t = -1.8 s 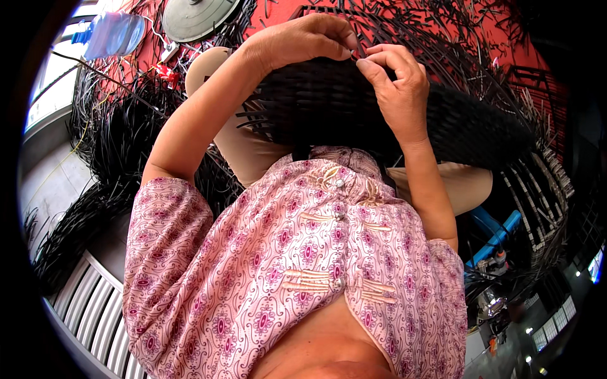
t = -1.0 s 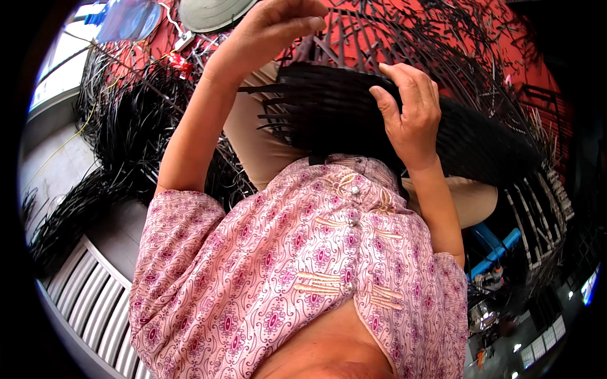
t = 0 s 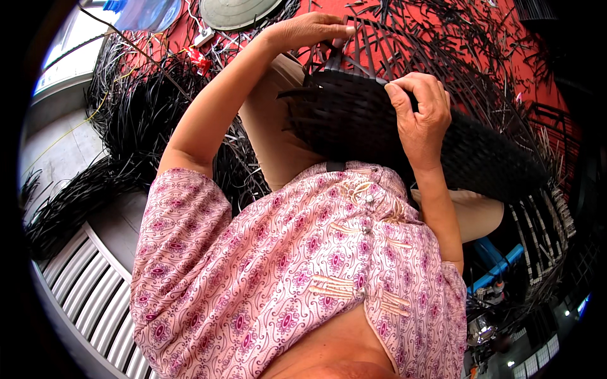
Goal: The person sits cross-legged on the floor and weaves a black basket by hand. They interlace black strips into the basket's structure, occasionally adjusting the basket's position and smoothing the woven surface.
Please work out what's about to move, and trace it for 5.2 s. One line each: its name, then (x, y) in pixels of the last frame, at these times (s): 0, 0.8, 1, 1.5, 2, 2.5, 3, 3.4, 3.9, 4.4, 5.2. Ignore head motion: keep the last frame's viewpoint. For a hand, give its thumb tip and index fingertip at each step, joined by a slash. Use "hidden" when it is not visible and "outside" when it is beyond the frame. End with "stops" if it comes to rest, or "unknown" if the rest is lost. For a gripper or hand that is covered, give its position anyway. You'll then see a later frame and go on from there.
black woven basket: (408, 121) (408, 127) (406, 128) (408, 133) (416, 131) (442, 144) (430, 147) (422, 141) (413, 137) stops
left hand: (354, 33)/(346, 37) (306, 82)/(304, 74) (296, 84)/(293, 76) (300, 90)/(301, 79) (315, 72)/(318, 58) (349, 95)/(359, 82) (353, 105)/(354, 90) (351, 99)/(351, 87) (324, 93)/(318, 86) (305, 80)/(300, 81) (330, 92)/(311, 100)
right hand: (388, 85)/(397, 88) (385, 90)/(396, 89) (376, 98)/(394, 87) (379, 109)/(389, 93) (372, 108)/(381, 87) (365, 109)/(373, 93) (369, 113)/(372, 105) (389, 115)/(404, 93) (371, 118)/(384, 89) (366, 116)/(376, 85) (391, 101)/(405, 84)

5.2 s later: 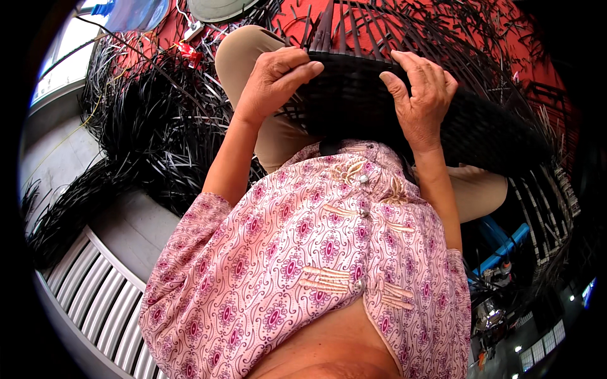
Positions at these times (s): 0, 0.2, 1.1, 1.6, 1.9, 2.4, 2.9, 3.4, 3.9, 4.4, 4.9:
black woven basket: (408, 106) (404, 105) (391, 101) (385, 99) (386, 96) (392, 99) (429, 111) (434, 85) (435, 41) (460, 52) (460, 62)
left hand: (318, 67)/(300, 76) (316, 64)/(301, 80) (297, 51)/(299, 66) (307, 63)/(306, 60) (313, 61)/(317, 62) (312, 58)/(314, 62) (348, 43)/(329, 19) (451, 21)/outside outside outside outside
right hand: (382, 72)/(395, 54) (385, 72)/(395, 56) (383, 73)/(400, 58) (384, 70)/(401, 55) (385, 71)/(401, 56) (392, 81)/(402, 55) (380, 75)/(390, 43) (473, 29)/(475, 40) outside/(472, 2) outside (519, 28)/(536, 32)

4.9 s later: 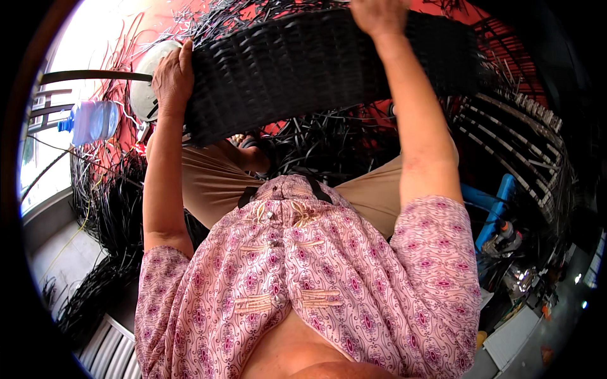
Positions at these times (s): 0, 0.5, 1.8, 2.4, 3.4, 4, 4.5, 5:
black woven basket: (327, 64) (320, 71) (306, 94) (288, 87) (316, 83) (318, 74) (330, 76) (324, 76)
left hand: (189, 45)/(185, 53) outside (213, 59)/(186, 64) (423, 52)/(397, 17) (216, 63)/(199, 69) (221, 49)/(202, 52) (224, 52)/(204, 55) (227, 55)/(208, 61)
right hand: outside (414, 4)/(417, 2) (428, 20)/(430, 23) (433, 25)/(434, 23) (421, 8)/(426, 10) (306, 9)/outside (301, 80)/(322, 30) (297, 159)/(311, 106)

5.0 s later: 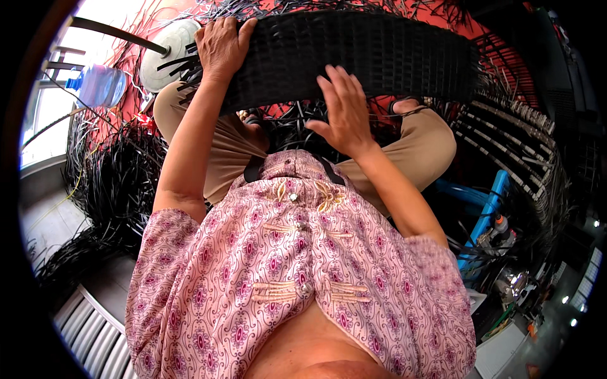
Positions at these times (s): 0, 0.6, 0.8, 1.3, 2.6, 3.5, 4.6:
black woven basket: (337, 55) (336, 61) (334, 62) (323, 65) (353, 65) (342, 74) outside
left hand: (254, 22)/(233, 27) (250, 26)/(244, 23) (255, 28)/(241, 32) (267, 24)/(256, 15) (242, 34)/(232, 38) (238, 51)/(234, 52) (331, 20)/(330, 38)
right hand: (304, 119)/(324, 71) (262, 91)/(275, 46) (262, 93)/(275, 47) (281, 21)/(302, 18) (251, 29)/(270, 15) (457, 47)/(456, 46) (451, 16)/(455, 32)

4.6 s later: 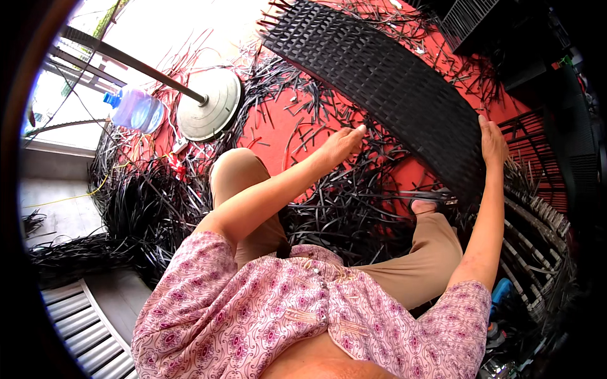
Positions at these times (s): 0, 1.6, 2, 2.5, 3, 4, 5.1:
black woven basket: (389, 83) (331, 163) (324, 91) (330, 103) (325, 140) (331, 132) (339, 137)
left hand: (362, 125)/(359, 138) (291, 96)/(302, 102) (296, 86)/(311, 102) (309, 119)/(313, 100) (369, 198)/(365, 165) (361, 187)/(349, 165) (354, 189)/(347, 169)
right hand: (485, 118)/(487, 132) (363, 165)/(360, 162) (373, 152)/(369, 149) (360, 140)/(365, 145) (388, 217)/(384, 205) outside/(449, 370) outside

